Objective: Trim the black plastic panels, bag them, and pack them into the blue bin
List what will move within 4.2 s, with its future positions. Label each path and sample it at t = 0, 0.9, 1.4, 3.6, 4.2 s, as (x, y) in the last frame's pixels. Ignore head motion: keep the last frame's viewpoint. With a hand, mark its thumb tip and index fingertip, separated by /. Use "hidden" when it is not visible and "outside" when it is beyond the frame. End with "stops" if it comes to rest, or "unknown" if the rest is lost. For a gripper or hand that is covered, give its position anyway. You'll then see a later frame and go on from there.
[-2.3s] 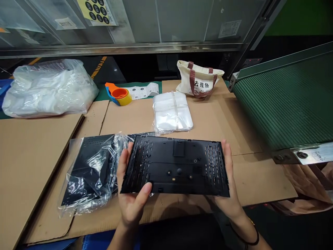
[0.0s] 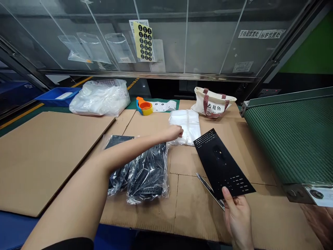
black slotted plastic panel: (223, 165) (198, 153) (204, 154) (213, 151) (167, 166)
clear plastic bag: hidden hidden (182, 125) (213, 156) (170, 168)
left hand: (179, 135)/(181, 136) (184, 134)/(181, 135) (176, 123)/(176, 121) (205, 215)/(195, 209) (153, 171)/(156, 156)
right hand: (224, 187)/(223, 179) (200, 171)/(197, 170) (205, 172)/(203, 168) (200, 179)/(197, 172) (186, 185)/(187, 182)

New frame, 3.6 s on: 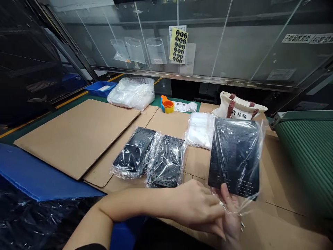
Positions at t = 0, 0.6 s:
black slotted plastic panel: (235, 158) (187, 163)
clear plastic bag: (237, 163) (190, 166)
left hand: (223, 219)/(213, 210) (177, 164)/(180, 151)
right hand: (219, 183)/(214, 176) (203, 186)/(203, 183)

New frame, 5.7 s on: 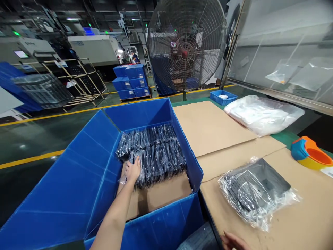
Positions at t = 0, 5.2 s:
bagged black panel: (258, 189) (123, 179)
left hand: (138, 160)/(137, 156) (138, 168)/(139, 163)

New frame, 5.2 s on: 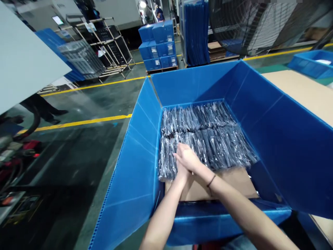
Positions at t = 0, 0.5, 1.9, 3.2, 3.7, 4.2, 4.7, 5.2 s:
left hand: (194, 153)/(192, 145) (175, 155)/(165, 152) (182, 179)/(171, 151) (189, 147)/(175, 141) unknown
right hand: (173, 154)/(175, 147) (237, 188)/(230, 186) (233, 196)/(228, 195) (236, 200)/(231, 198) (235, 199)/(231, 198) (244, 180)/(239, 168) (245, 188)/(240, 177) (243, 199)/(243, 194)

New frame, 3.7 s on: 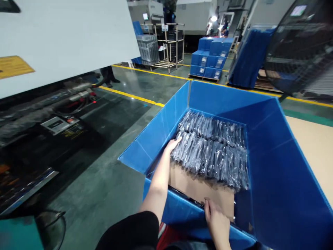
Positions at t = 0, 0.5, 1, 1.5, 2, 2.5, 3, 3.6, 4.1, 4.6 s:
right hand: (208, 202)/(206, 202) (225, 193)/(225, 184) (222, 200)/(223, 192) (215, 206)/(217, 204) (215, 208)/(218, 205) (215, 208)/(219, 206) (214, 207)/(218, 206) (216, 207)/(219, 207) (219, 207)/(220, 208) (223, 209)/(220, 210)

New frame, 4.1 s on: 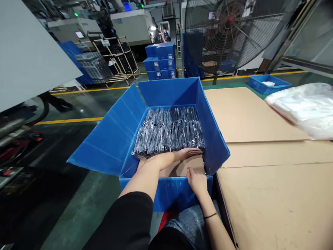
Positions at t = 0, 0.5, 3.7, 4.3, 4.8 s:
left hand: (192, 158)/(198, 155) (147, 141)/(142, 137) unknown

